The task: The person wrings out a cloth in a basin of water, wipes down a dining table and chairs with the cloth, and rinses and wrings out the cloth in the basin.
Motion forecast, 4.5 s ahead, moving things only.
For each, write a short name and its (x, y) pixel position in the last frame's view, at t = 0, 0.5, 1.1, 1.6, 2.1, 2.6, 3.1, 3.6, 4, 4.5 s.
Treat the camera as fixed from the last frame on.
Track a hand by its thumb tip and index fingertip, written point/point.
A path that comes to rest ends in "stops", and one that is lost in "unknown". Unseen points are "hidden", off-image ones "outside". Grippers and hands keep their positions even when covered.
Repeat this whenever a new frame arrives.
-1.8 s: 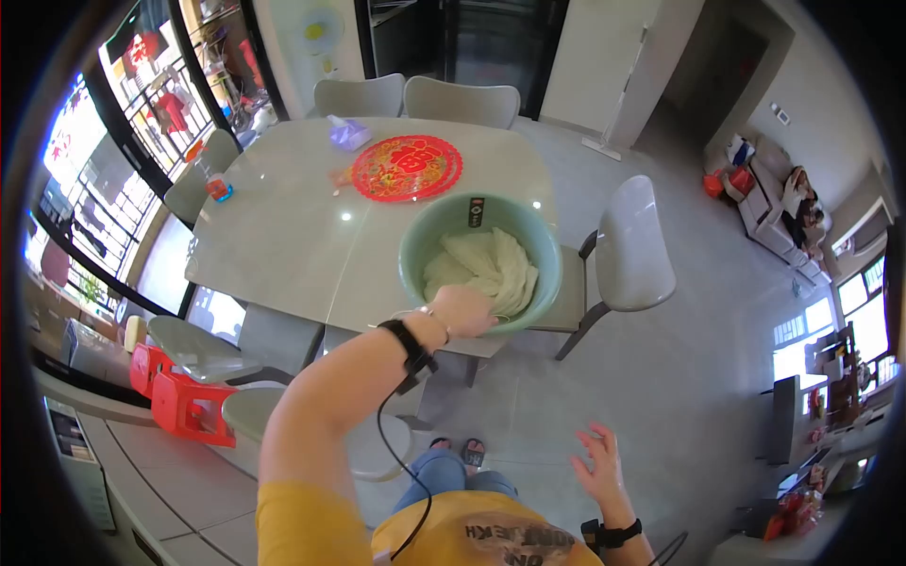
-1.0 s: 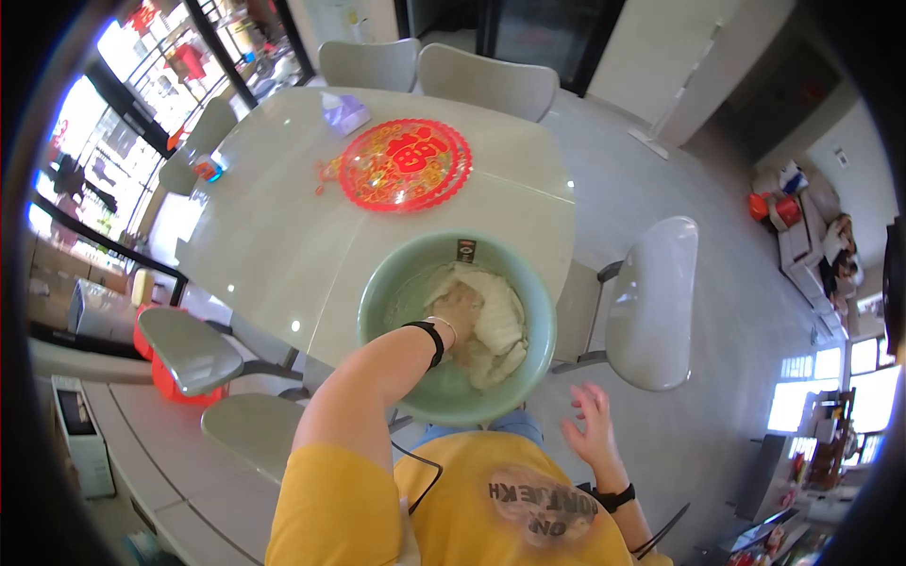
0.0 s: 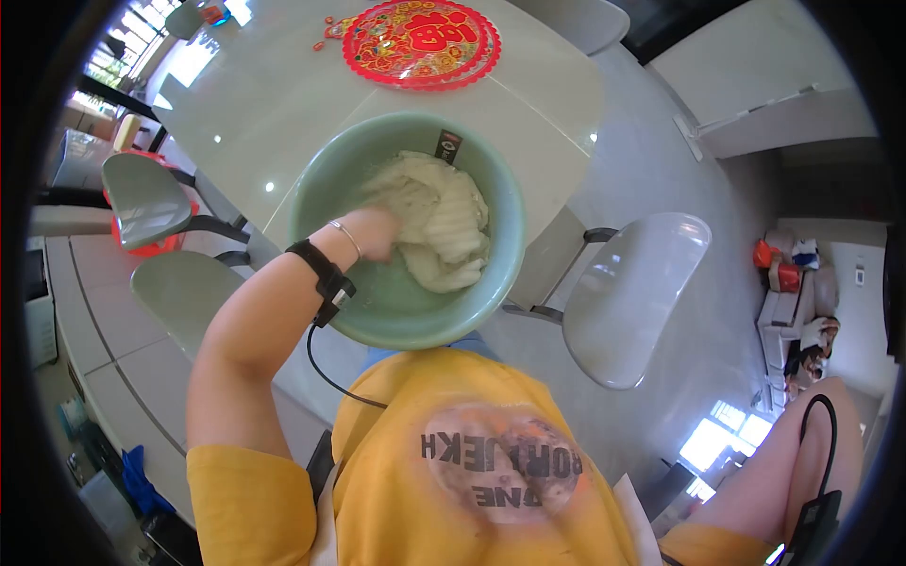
white cloth: (433, 219) (433, 220) (430, 219) (430, 222) (429, 217) (395, 222) (384, 202) (369, 238) (406, 222) (384, 236)
left hand: (388, 256)/(385, 240) (391, 272)/(381, 248) (390, 275)/(379, 249) (386, 274)/(379, 252) (365, 244)/(378, 213) (364, 232)/(384, 210) (326, 206)/(354, 222) (372, 194)/(402, 195) (405, 225)/(402, 203) (339, 200)/(360, 181)

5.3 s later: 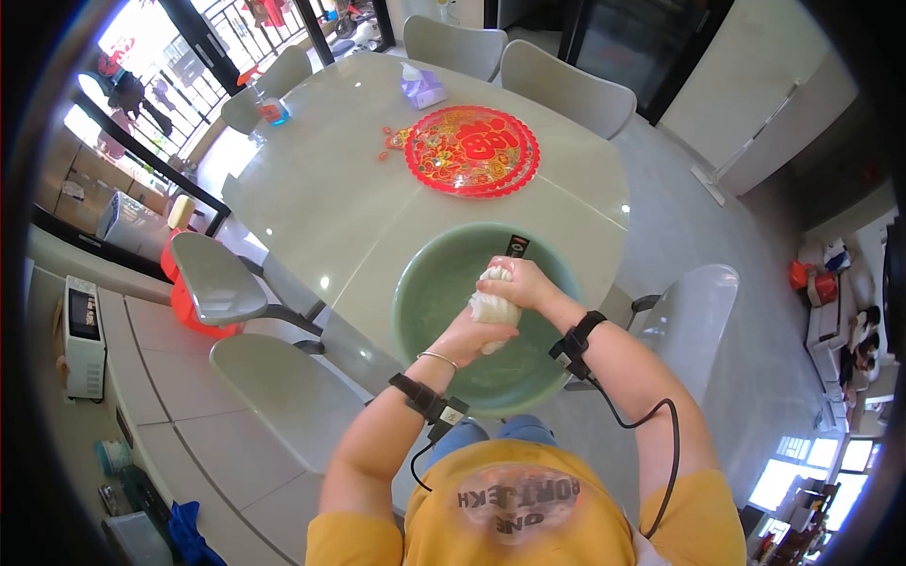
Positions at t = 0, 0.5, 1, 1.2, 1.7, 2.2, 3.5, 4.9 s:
white cloth: (494, 306) (487, 303) (496, 311) (487, 297) (476, 292) (491, 299) (486, 275) (255, 446)
left hand: (513, 331)/(511, 306) (460, 312)/(510, 311) (484, 334)/(518, 320) (509, 329)/(510, 314) (507, 320)/(498, 310) (467, 280)/(533, 299) (508, 283)/(493, 265) (224, 441)/(216, 425)
right hand: (481, 286)/(488, 278) (548, 239)/(507, 238) (489, 274)/(492, 270) (465, 279)/(474, 274) (462, 298)/(464, 267) (545, 218)/(462, 197) (483, 239)/(478, 237) (266, 446)/(261, 377)

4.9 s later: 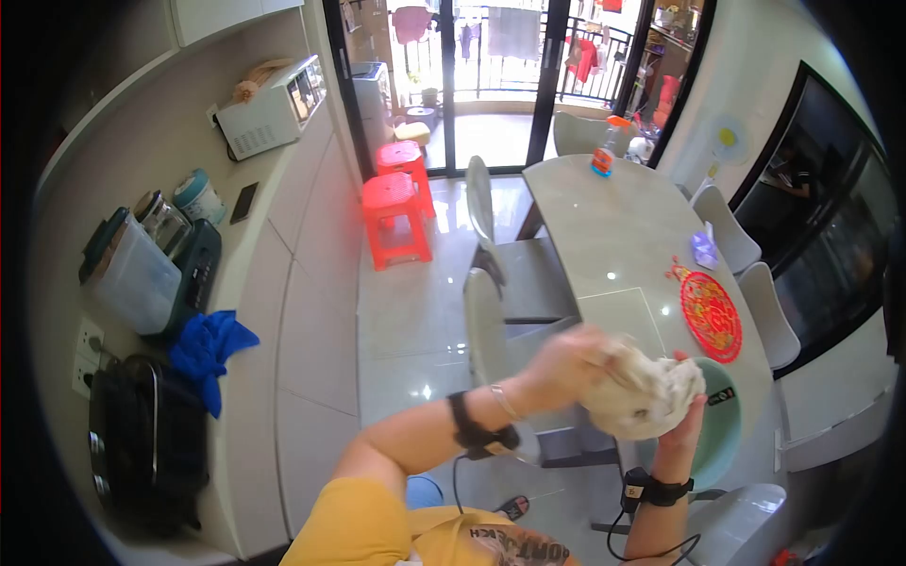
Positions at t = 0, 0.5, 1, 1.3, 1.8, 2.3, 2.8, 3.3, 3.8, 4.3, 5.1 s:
white cloth: (641, 392) (331, 246) (384, 144) (411, 117) (500, 117) (553, 181) (573, 162) (641, 172) (658, 195) (591, 239) (555, 191)
spray bottle with orange trigger: (607, 150) (607, 150) (607, 150) (607, 150) (607, 150) (607, 150) (616, 153) (629, 115) (626, 115) (624, 118) (608, 142)
left hand: (607, 366)/(614, 349) (294, 202)/(313, 199) (369, 132)/(381, 136) (398, 117)/(414, 116) (481, 102)/(486, 111) (546, 120)/(555, 125) (605, 143)/(619, 150) (633, 111)/(636, 113) (631, 110)/(633, 112) (627, 112)/(631, 117) (604, 137)/(617, 140)
right hand: (700, 395)/(681, 353) (412, 258)/(394, 236) (394, 114)/(399, 111) (419, 113)/(415, 115) (537, 133)/(538, 132) (527, 174)/(548, 175) (564, 149)/(573, 152) (641, 161)/(647, 159) (659, 186)/(671, 189) (609, 246)/(619, 256) (554, 185)/(572, 194)

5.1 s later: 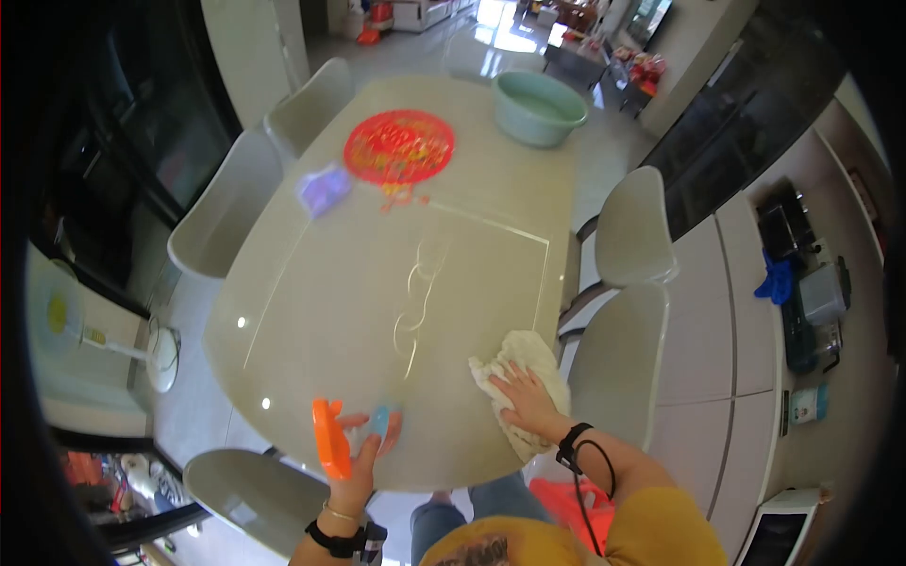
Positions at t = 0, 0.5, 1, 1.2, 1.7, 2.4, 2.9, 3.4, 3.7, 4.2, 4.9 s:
white cloth: (524, 389) (546, 231) (514, 321) (493, 408) (454, 461) (506, 344) (531, 278) (528, 188) (542, 182) (554, 174) (559, 174)
spray bottle with orange trigger: (354, 433) (375, 394) (388, 384) stops
left hand: (374, 440)/(348, 411) (399, 392)/(360, 372) (363, 491)/(305, 501) (317, 563)/outside (457, 505)/(415, 478) unknown
right hand: (505, 413)/(493, 377) (521, 222)/(525, 196) (504, 368)/(476, 336) (502, 457)/(462, 444) (436, 512)/(410, 487) (710, 380)/(710, 362) (706, 303)/(702, 291) (698, 256)/(693, 249) (673, 192)/(667, 188) (566, 86)/(554, 84) (551, 85)/(539, 88)

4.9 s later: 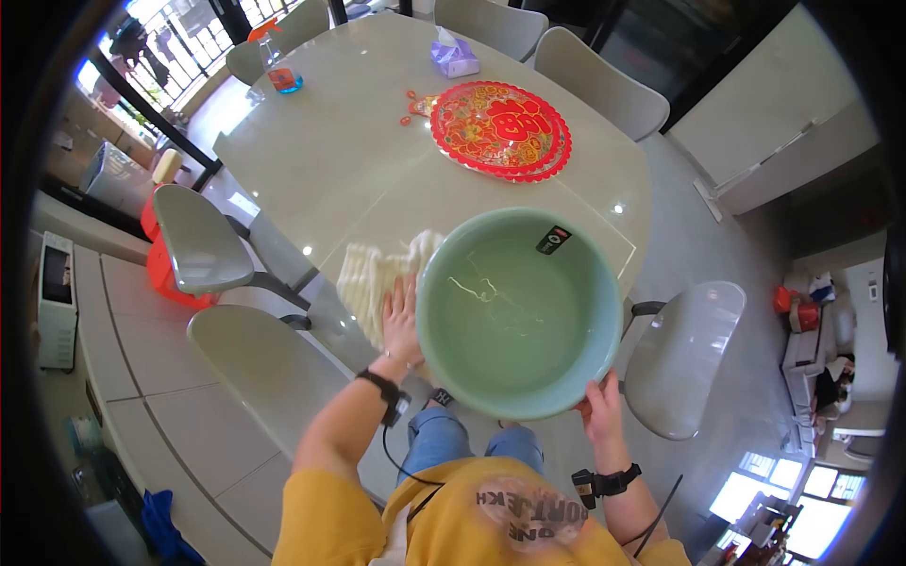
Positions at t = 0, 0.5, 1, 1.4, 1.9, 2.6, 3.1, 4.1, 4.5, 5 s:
white cloth: (382, 287) (498, 343) (610, 393) (629, 327) (587, 300) (464, 223) (458, 275) (608, 214) (607, 213) (563, 267)
green plastic basin: (518, 313) (511, 314) (516, 310) (524, 310) (460, 278) (343, 226) (342, 220) (341, 209) stops
large round red and gold decoration: (501, 130) (501, 130) (501, 130) (501, 130) (501, 130) (501, 130) (501, 130) (509, 128) (571, 51) (545, 20)
left hand: (437, 318)/(431, 285) (501, 411)/(497, 397) (619, 430)/(622, 406) (469, 358)/(455, 338) (383, 342)/(388, 318) (277, 277)/(284, 260) (256, 272)/(285, 276) (491, 140)/(488, 144) (585, 14)/(582, 9) outside
right hand: (589, 381)/(593, 363) (583, 404)/(576, 387) (614, 387)/(598, 373) (635, 321)/(625, 304) (576, 295)/(582, 270) (450, 192)/(461, 173) (427, 308)/(420, 275) (608, 222)/(610, 198) (607, 226)/(606, 203) (554, 157)/(548, 142)

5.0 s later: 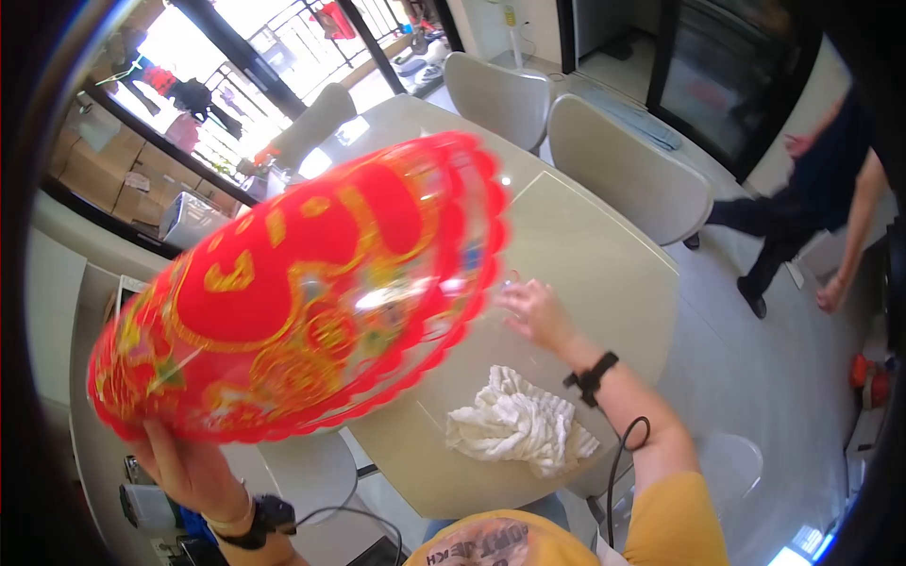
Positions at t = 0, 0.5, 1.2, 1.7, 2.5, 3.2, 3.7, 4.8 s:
large round red and gold decoration: (304, 294) (163, 527) outside outside outside outside outside (160, 414)
small red and gold hanging ornament: (412, 231) (412, 231) (521, 344) outside outside outside outside (161, 421)
left hand: (145, 428)/(120, 387) (158, 559)/(148, 555) outside outside outside outside outside (150, 436)/(145, 427)
right hand: (508, 319)/(501, 300) (447, 241)/(449, 242) (513, 342)/(515, 335) outside unknown

